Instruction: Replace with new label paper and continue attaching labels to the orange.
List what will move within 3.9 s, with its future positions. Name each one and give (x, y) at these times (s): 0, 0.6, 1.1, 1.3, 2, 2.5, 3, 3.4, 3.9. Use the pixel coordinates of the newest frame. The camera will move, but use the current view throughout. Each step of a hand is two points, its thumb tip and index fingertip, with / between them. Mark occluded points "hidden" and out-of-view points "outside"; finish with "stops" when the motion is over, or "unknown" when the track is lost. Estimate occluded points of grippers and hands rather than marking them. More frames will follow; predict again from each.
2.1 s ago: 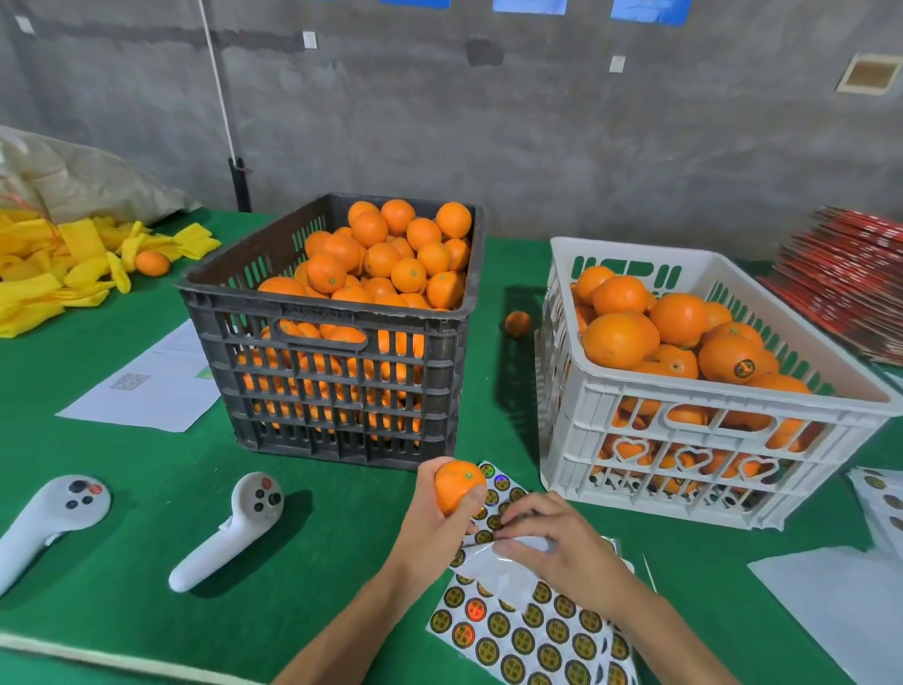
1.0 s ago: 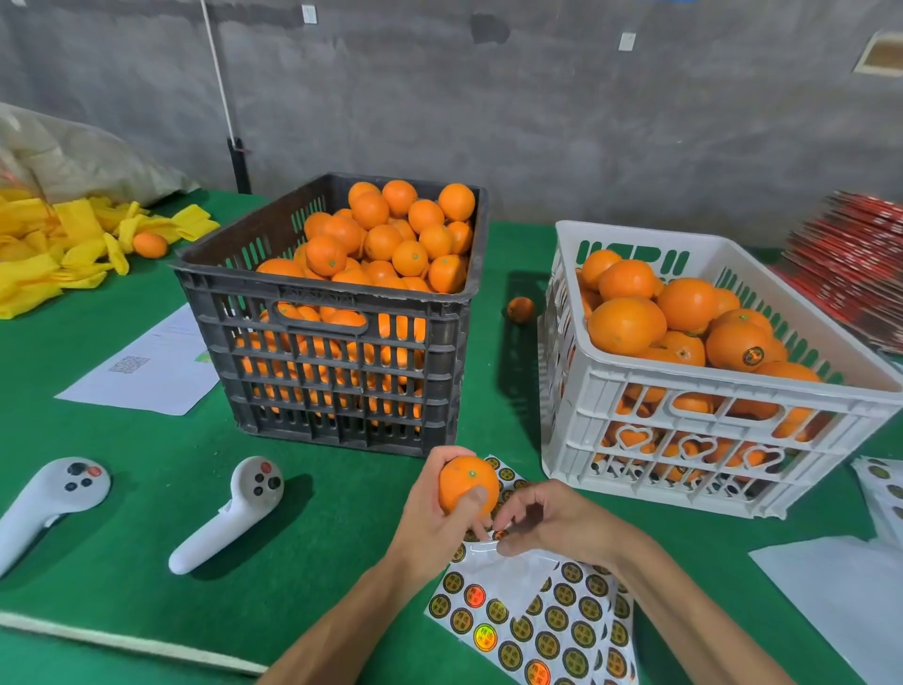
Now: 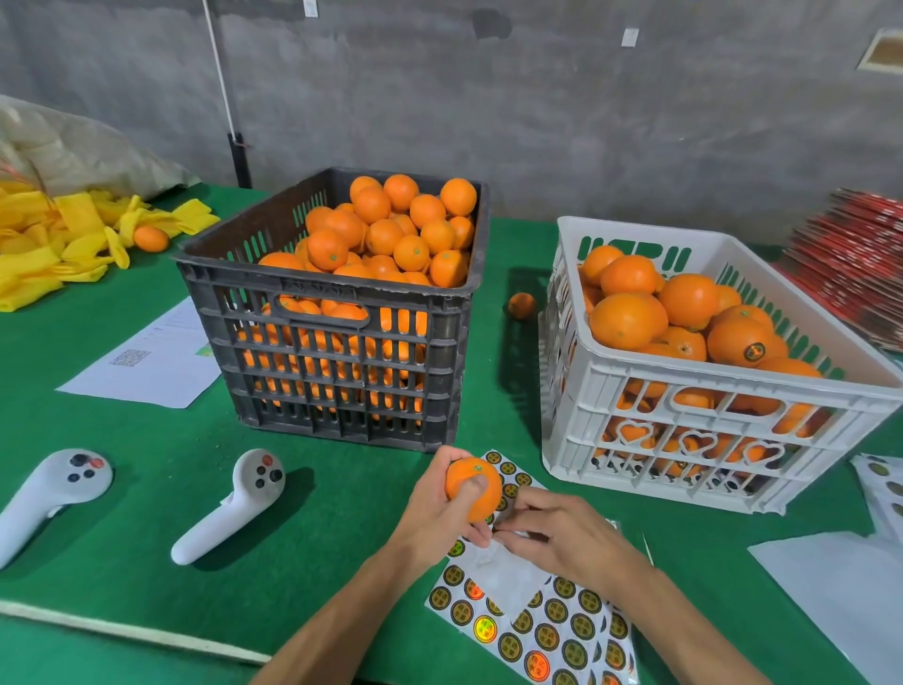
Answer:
orange: (473, 487) (467, 483) (446, 466) (457, 475) (438, 484) (448, 490) (447, 489) (432, 483) (425, 466)
partly used sticker sheet: (511, 538) (509, 538) (500, 539) (505, 534) (502, 450) (488, 463) (494, 476) (492, 479) (493, 463)
left hand: (484, 475)/(478, 465) (478, 469)/(473, 460) (467, 449)/(452, 440) (484, 462)/(467, 448) (464, 445)/(459, 454) (475, 453)/(480, 461) (476, 453)/(476, 472) (451, 430)/(448, 448) (397, 413)/(433, 440)
right hand: (499, 535)/(494, 528) (502, 535)/(502, 531) (493, 550)/(487, 506) (497, 532)/(494, 506) (515, 457)/(516, 444) (482, 485)/(492, 469) (498, 487)/(493, 486) (524, 479)/(521, 481) (467, 460)/(464, 465)

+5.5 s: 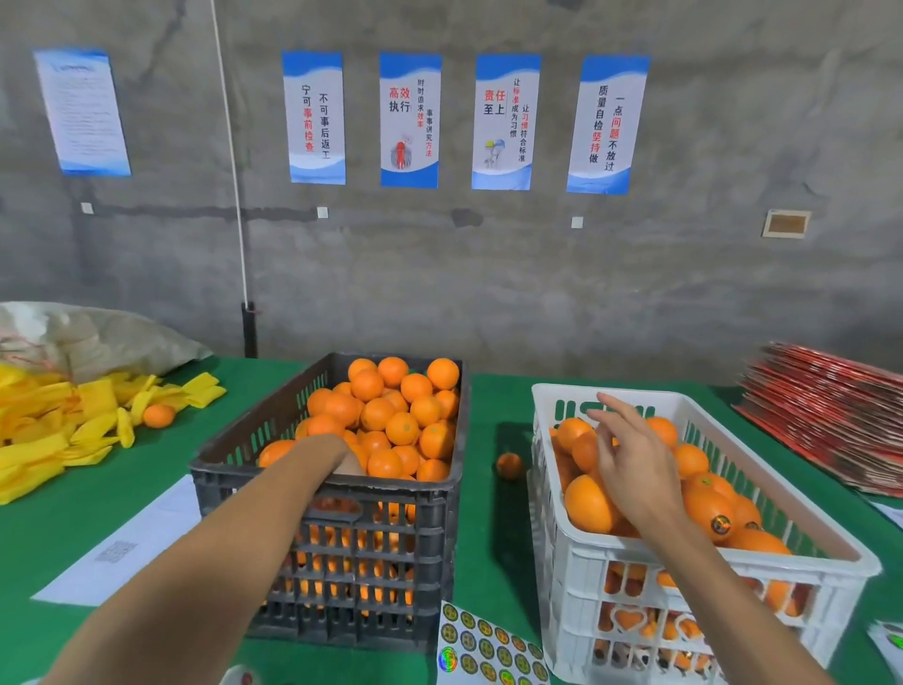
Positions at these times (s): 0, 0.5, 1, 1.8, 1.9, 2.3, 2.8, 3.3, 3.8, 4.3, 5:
orange: hidden (402, 458) (423, 395) (499, 654) (491, 665) (476, 673) (474, 674) (470, 661) (512, 520) (595, 452) hidden
orange: (325, 435) (325, 435) (325, 435) (325, 435) (325, 435) (325, 435) (325, 435) (325, 435) (325, 435) (325, 435) (343, 411)
partly used sticker sheet: (488, 661) (488, 661) (488, 661) (488, 661) (488, 661) outside outside outside stops
left hand: (365, 400)/(362, 401) (396, 475)/(408, 447) (441, 408)/(413, 395) (522, 676)/(502, 610) (516, 680)/(498, 624) (486, 668)/(478, 647) (477, 670)/(473, 647) (474, 653)/(476, 637) (513, 500)/(528, 504) (409, 431)/(401, 414) (350, 435)/(344, 411)
right hand: (601, 431)/(588, 411) (592, 433)/(581, 418) (583, 420)/(569, 406) (531, 652)/(510, 630) (536, 670)/(517, 647) outside outside (532, 648)/(528, 647) (501, 553)/(526, 493) (614, 428)/(616, 397) (541, 423)/(544, 395)

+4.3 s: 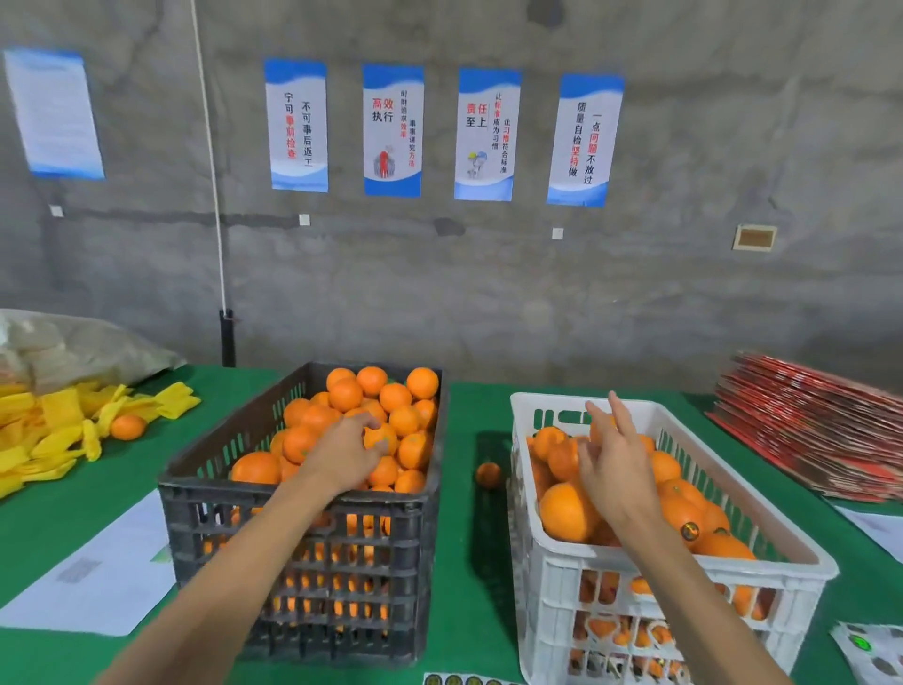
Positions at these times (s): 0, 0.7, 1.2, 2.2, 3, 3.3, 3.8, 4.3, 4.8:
orange: (301, 443) (319, 422) (458, 470) (442, 662) (451, 668) (448, 675) (444, 674) (459, 612) (529, 435)
partly used sticker sheet: (466, 679) (466, 679) (466, 679) outside outside outside outside outside outside
left hand: (386, 442)/(378, 424) (326, 446)/(321, 422) (483, 485)/(475, 437) (438, 651)/(434, 631) (447, 657)/(443, 634) (441, 658)/(439, 642) (436, 658)/(435, 641) (447, 596)/(457, 588) (510, 426)/(498, 420)
right hand: (587, 438)/(589, 407) (516, 432)/(519, 405) (474, 500)/(481, 449) outside outside outside outside (473, 611)/(473, 592) (523, 452)/(541, 410)

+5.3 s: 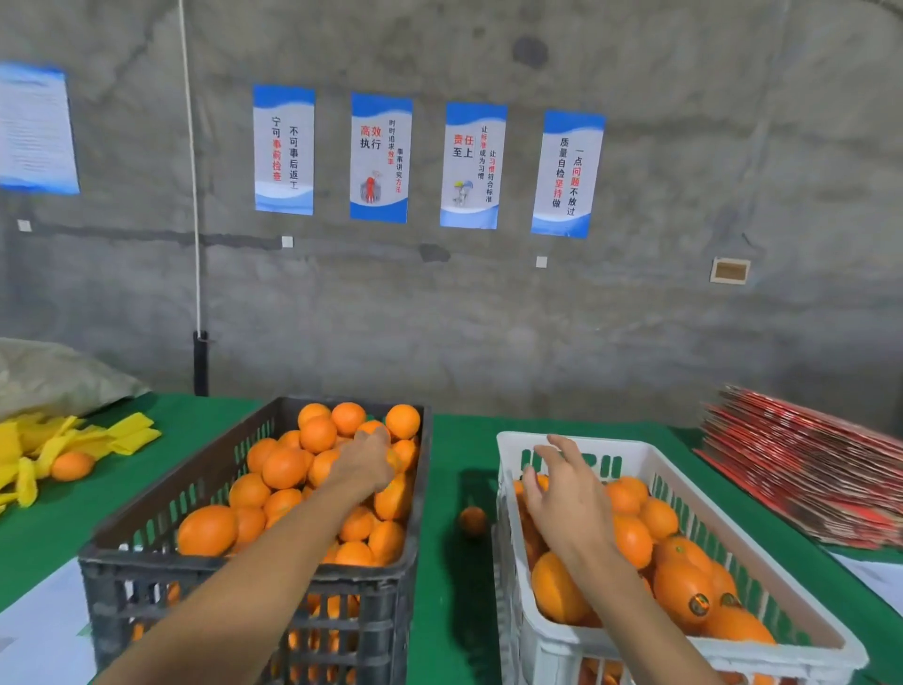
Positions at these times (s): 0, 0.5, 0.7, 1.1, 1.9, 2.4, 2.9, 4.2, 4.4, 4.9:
orange: (371, 474) (390, 454) (398, 446) (443, 538) outside outside outside hidden hidden hidden
large orange: (207, 531) (207, 531) (207, 531) (207, 531) (207, 531) (207, 531) (207, 531) (225, 525) (232, 524) (313, 463)
left hand: (381, 463)/(384, 442) (365, 482)/(368, 455) (408, 460)/(393, 424) (461, 560)/(446, 492) outside outside outside (237, 516)/(241, 484) (217, 533)/(226, 497) (341, 484)/(318, 424)
right hand: (531, 461)/(538, 441) (519, 455)/(523, 436) (498, 461)/(495, 436) (468, 570)/(471, 529) outside outside outside (369, 489)/(385, 427) (347, 492)/(366, 428) (364, 486)/(376, 430)

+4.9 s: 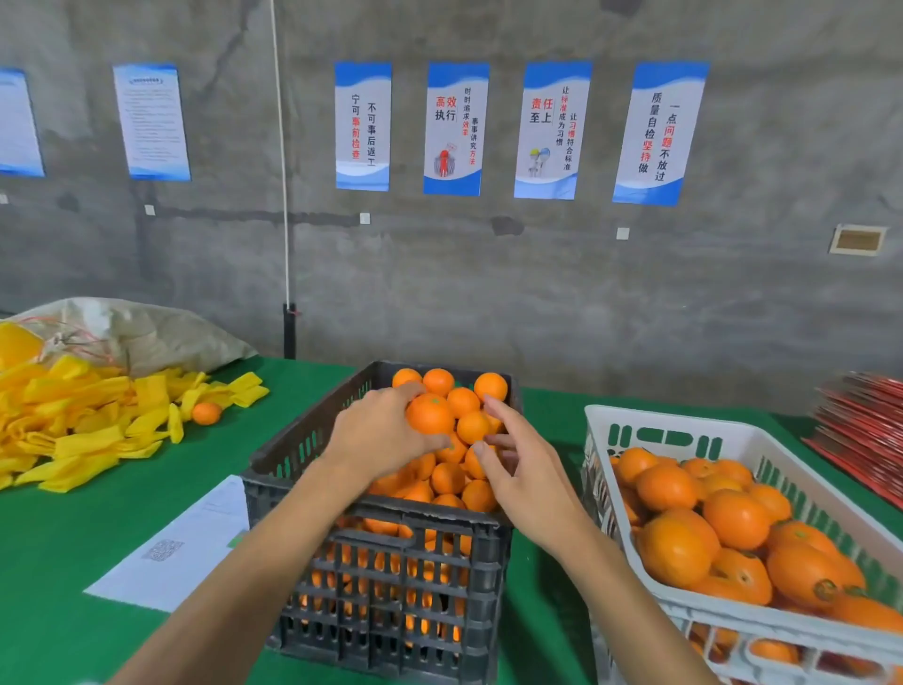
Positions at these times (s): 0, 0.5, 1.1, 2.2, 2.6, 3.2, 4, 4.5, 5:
large orange: (429, 418) (564, 591) outside outside outside outside outside outside outside
left hand: (452, 439)/(427, 384) (584, 606)/(544, 513) outside/(514, 661) outside/(494, 664) outside/(493, 667) outside/(497, 669) outside/(513, 682) outside outside/(521, 684)
right hand: (477, 441)/(486, 391) (599, 576)/(586, 542) outside outside outside outside outside outside outside

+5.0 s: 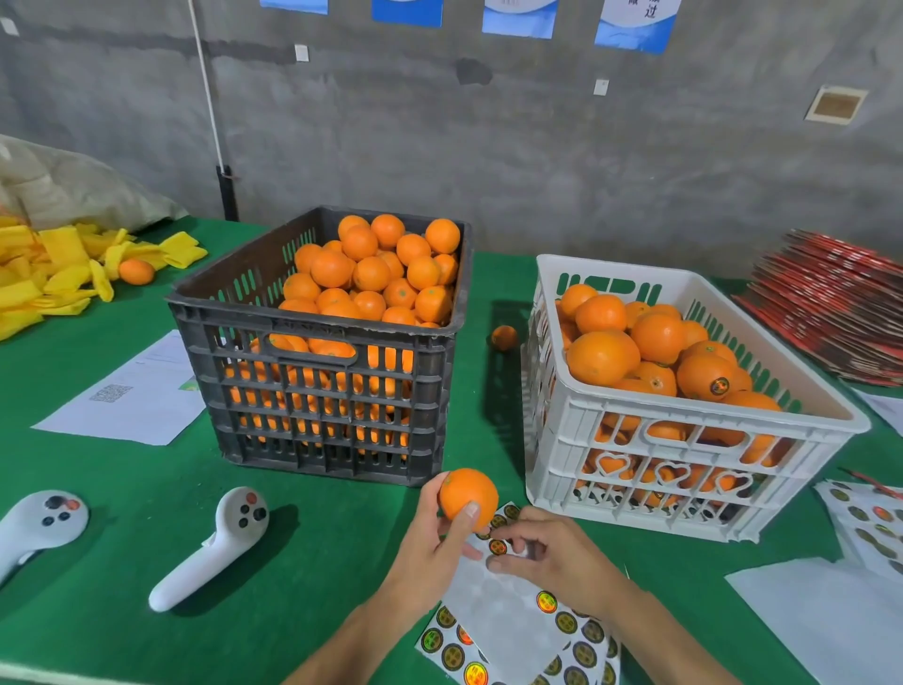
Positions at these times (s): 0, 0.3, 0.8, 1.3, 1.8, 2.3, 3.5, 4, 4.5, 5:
large orange: (468, 499) (467, 501) (461, 498) (462, 499) (463, 499) (465, 502) (558, 317) (611, 308) hidden hidden
orange: hidden hidden hidden hidden hidden hidden hidden hidden (339, 324) (411, 231)
partly used sticker sheet: (511, 593) (509, 596) (508, 595) (511, 592) (512, 593) (511, 596) (519, 550) hidden hidden hidden
left hand: (478, 501)/(458, 472) (477, 501)/(459, 478) (469, 499)/(453, 476) (468, 497)/(453, 476) (466, 498)/(454, 477) (469, 499)/(456, 479) (571, 306)/(561, 312) (505, 245)/(497, 238) (355, 317)/(342, 295) (428, 244)/(412, 202)
right hand: (490, 562)/(486, 530) (493, 547)/(488, 532) (493, 543)/(491, 538) (497, 546)/(495, 538) (497, 544)/(501, 548) (497, 550)/(509, 563) (546, 366)/(596, 304) (615, 284)/(635, 253) (452, 252)/(471, 219) (478, 260)/(490, 224)

